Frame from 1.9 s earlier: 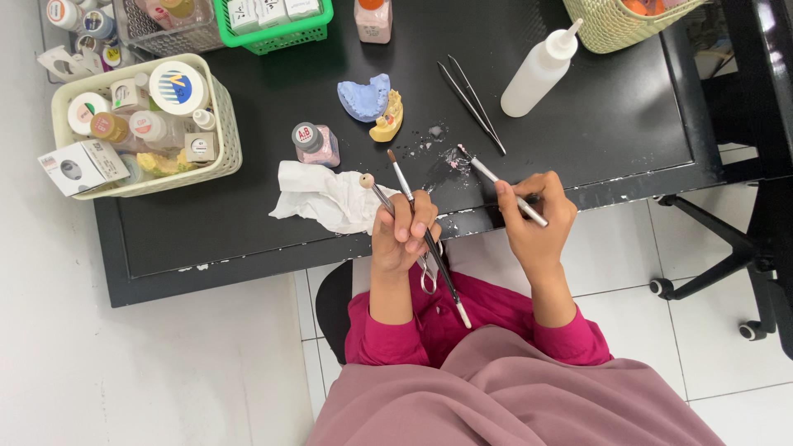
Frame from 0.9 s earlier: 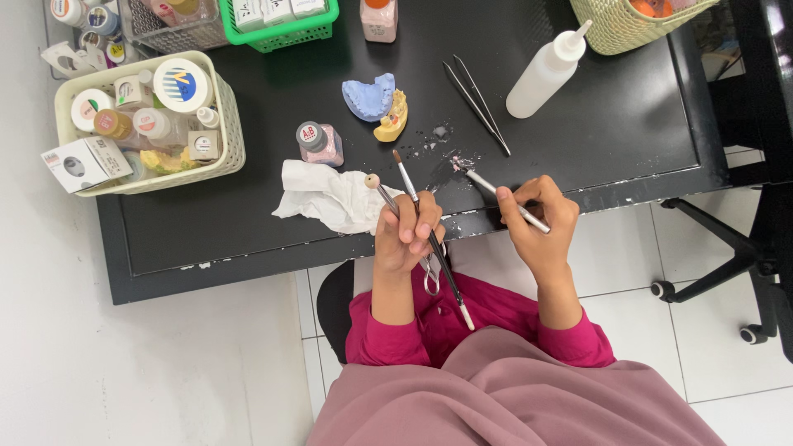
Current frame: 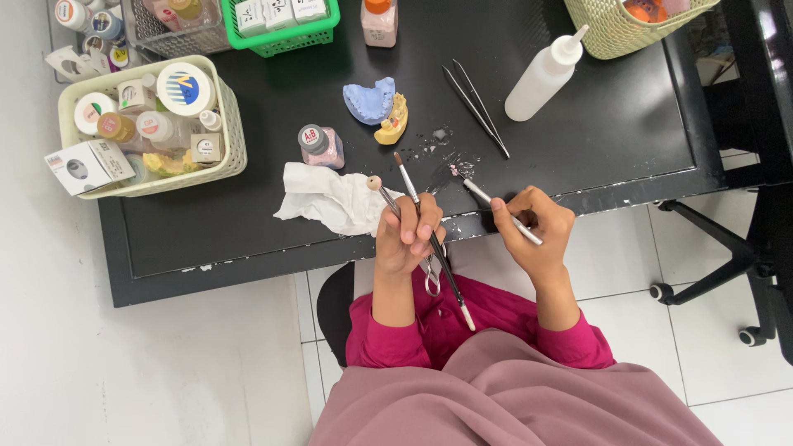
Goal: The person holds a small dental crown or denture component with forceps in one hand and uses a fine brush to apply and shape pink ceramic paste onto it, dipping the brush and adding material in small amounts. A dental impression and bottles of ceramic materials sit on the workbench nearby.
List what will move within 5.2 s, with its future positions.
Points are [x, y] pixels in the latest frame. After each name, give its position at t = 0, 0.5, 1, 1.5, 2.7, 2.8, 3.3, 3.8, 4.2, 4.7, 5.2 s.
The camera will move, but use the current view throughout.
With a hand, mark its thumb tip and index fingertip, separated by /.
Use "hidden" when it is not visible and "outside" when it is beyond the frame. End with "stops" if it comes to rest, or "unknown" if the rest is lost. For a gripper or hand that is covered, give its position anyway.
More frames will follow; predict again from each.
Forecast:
silver craft knife: [498, 208] [502, 204] [498, 211] [497, 206] [502, 201] [499, 199] [493, 208] [498, 201] [502, 192] [526, 176] [527, 159]
right hand: [495, 197]/[512, 214] [498, 207]/[513, 208] [497, 221]/[497, 216] [492, 210]/[498, 211] [495, 195]/[510, 204] [494, 196]/[508, 202] [487, 204]/[500, 209] [496, 196]/[511, 205] [495, 190]/[512, 196] [532, 179]/[543, 181] [530, 165]/[539, 162]

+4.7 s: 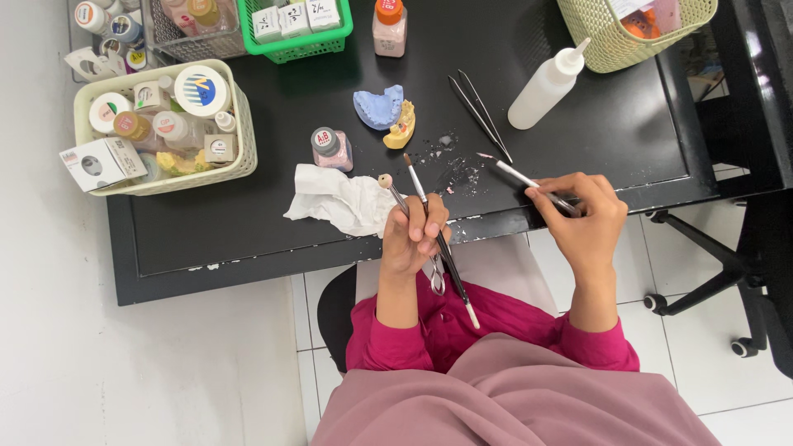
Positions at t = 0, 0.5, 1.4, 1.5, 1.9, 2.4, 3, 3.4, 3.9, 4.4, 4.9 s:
metal forceps clamping a dental crown: [415, 229] [417, 228] [413, 228] [414, 229] [416, 223] [427, 221] [441, 221] [454, 236] [486, 303] [511, 385] [509, 382]
fine brush with black handle: [441, 240] [442, 239] [438, 242] [437, 242] [440, 235] [449, 243] [463, 244] [527, 239] [706, 318] [741, 401] [726, 406]
silver craft knife: [528, 183] [529, 167] [512, 181] stops
left hand: [394, 213]/[414, 237] [394, 212]/[414, 236] [393, 216]/[409, 236] [393, 216]/[409, 235] [395, 205]/[413, 225] [409, 202]/[425, 221] [429, 203]/[444, 223] [441, 212]/[459, 232] [477, 294]/[502, 296] [507, 380]/[529, 380] [513, 375]/[528, 379]
right hand: [533, 187]/[544, 188] [531, 173]/[540, 170] [532, 175]/[538, 177] [542, 171]/[547, 177] [546, 169]/[547, 176] [539, 182]/[550, 178] [449, 269]/[469, 248] [537, 241]/[528, 217] [698, 315]/[693, 277] [664, 371]/[680, 343] [637, 368]/[674, 357]

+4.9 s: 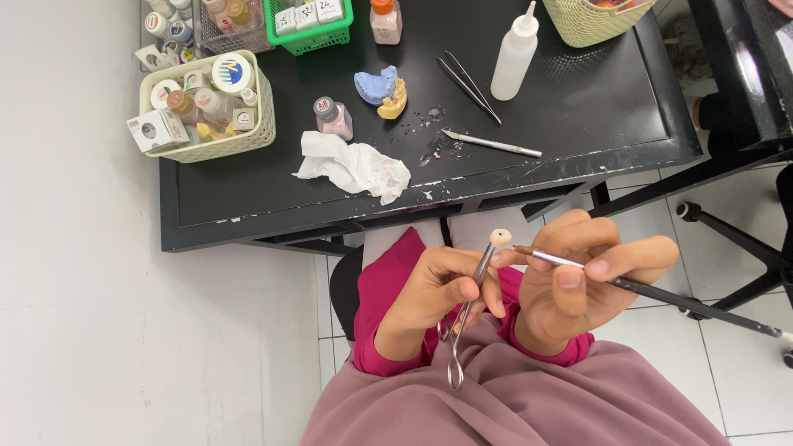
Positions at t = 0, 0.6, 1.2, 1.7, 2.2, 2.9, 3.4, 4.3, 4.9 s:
metal forceps clamping a dental crown: [468, 299] [469, 297] [470, 296] [469, 295] [467, 296] [467, 294] [466, 291] [391, 256] [402, 258]
fine brush with black handle: [644, 290] [642, 290] [639, 303] [637, 305] [633, 306] [632, 306] [628, 304] [480, 141] [471, 151]
left hand: [466, 284]/[492, 303] [468, 284]/[493, 301] [474, 281]/[494, 292] [477, 279]/[489, 288] [474, 280]/[486, 291] [478, 281]/[491, 284] [477, 279]/[486, 279] [382, 244]/[410, 243] [393, 245]/[422, 245]
right hand: [566, 262]/[604, 256] [563, 259]/[599, 253] [546, 260]/[588, 259] [543, 258]/[587, 258] [546, 262]/[583, 255] [539, 260]/[580, 254] [549, 257]/[583, 251] [450, 122]/[462, 118] [450, 135]/[455, 129]

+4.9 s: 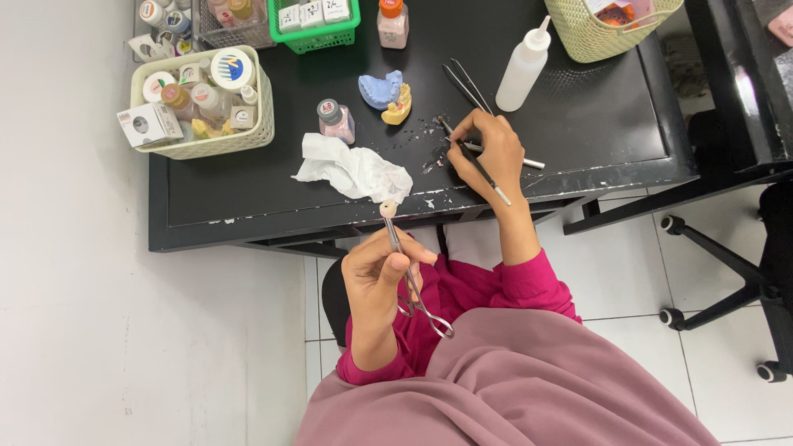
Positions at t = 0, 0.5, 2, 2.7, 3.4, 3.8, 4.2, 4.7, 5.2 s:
metal forceps clamping a dental crown: [406, 270] [411, 273] [432, 347] [450, 247] [428, 237] stops
fine brush with black handle: [475, 161] [474, 166] [501, 183] [582, 130] [518, 104] [508, 114] [503, 119] stops
white squeeze bottle: [522, 71] [522, 71] [522, 71] [522, 71] [507, 79] [512, 82] [506, 83] stops
left hand: [399, 258]/[426, 257] [405, 259]/[429, 259] [407, 342]/[443, 351] [437, 222]/[468, 240] [412, 214]/[444, 229] stops
right hand: [453, 144]/[458, 138] [454, 151]/[456, 148] [464, 138]/[484, 153] [564, 77]/[597, 53] [489, 104]/[494, 49] [493, 107]/[478, 69] [504, 94]/[469, 78] stops

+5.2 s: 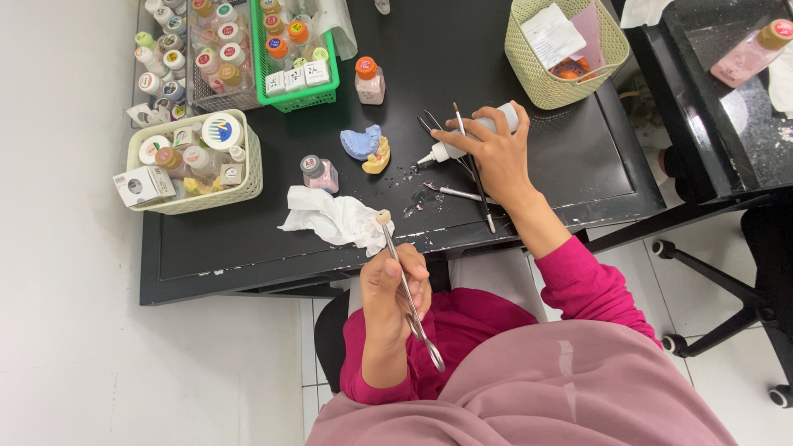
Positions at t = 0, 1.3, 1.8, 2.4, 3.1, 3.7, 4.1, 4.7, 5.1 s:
metal forceps clamping a dental crown: [405, 285] [395, 282] [393, 282] [395, 282] [400, 281] [403, 281] [404, 280] [407, 278] [492, 324]
fine brush with black handle: [473, 167] [519, 207] [463, 204] [455, 207] [467, 195] [467, 194] [464, 201] [465, 211] [716, 370]
white squeeze bottle: [475, 134] [494, 120] stops
left hand: [386, 265]/[419, 275] [374, 263]/[410, 272] [372, 261]/[407, 270] [376, 263]/[412, 274] [382, 263]/[417, 274] [383, 262]/[418, 273] [384, 262]/[419, 273] [387, 257]/[417, 270] [492, 299]/[507, 323]
right hand: [474, 143]/[437, 132] [506, 151]/[516, 146] [439, 188]/[450, 185] [439, 197]/[439, 190] [437, 180]/[454, 183] [438, 179]/[454, 183] [439, 186]/[451, 187] [440, 188]/[453, 189] [715, 377]/[694, 344]

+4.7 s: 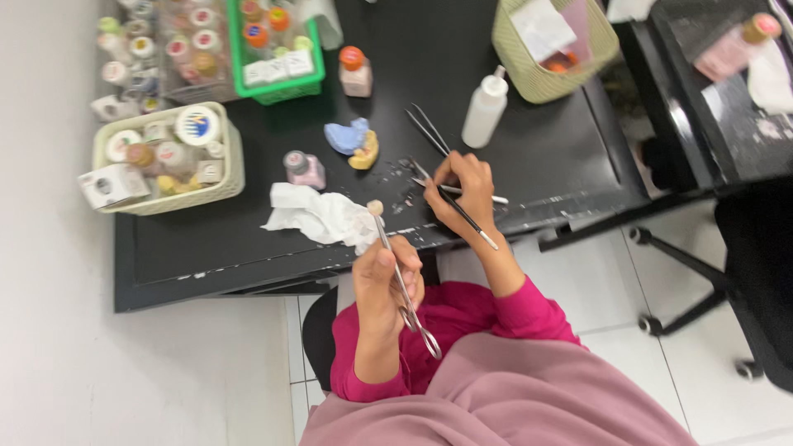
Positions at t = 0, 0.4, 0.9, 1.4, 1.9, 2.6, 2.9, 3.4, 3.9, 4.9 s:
metal forceps clamping a dental crown: [399, 275] [485, 318] [523, 368] [501, 362] [476, 335] [450, 327] [458, 324] [461, 312] [468, 314] [473, 317]
fine brush with black handle: [454, 204] [702, 356] [787, 430] [775, 440] [645, 338] [602, 319] [545, 279] [461, 198] [453, 199] [461, 202]
left hand: [378, 255]/[409, 266] [485, 293]/[500, 315] [528, 338]/[533, 365] [504, 328]/[508, 356] [471, 312]/[482, 331] [436, 302]/[457, 319] [445, 298]/[465, 316] [449, 285]/[469, 307] [457, 287]/[477, 310] [462, 287]/[480, 311]
right hand: [428, 181]/[442, 182] [702, 362]/[681, 332] outside/[691, 372] [751, 439]/[672, 375] [632, 335]/[599, 311] [540, 281]/[571, 286] [491, 229]/[528, 236] [437, 175]/[452, 178] [433, 180]/[448, 186] [436, 181]/[451, 183]

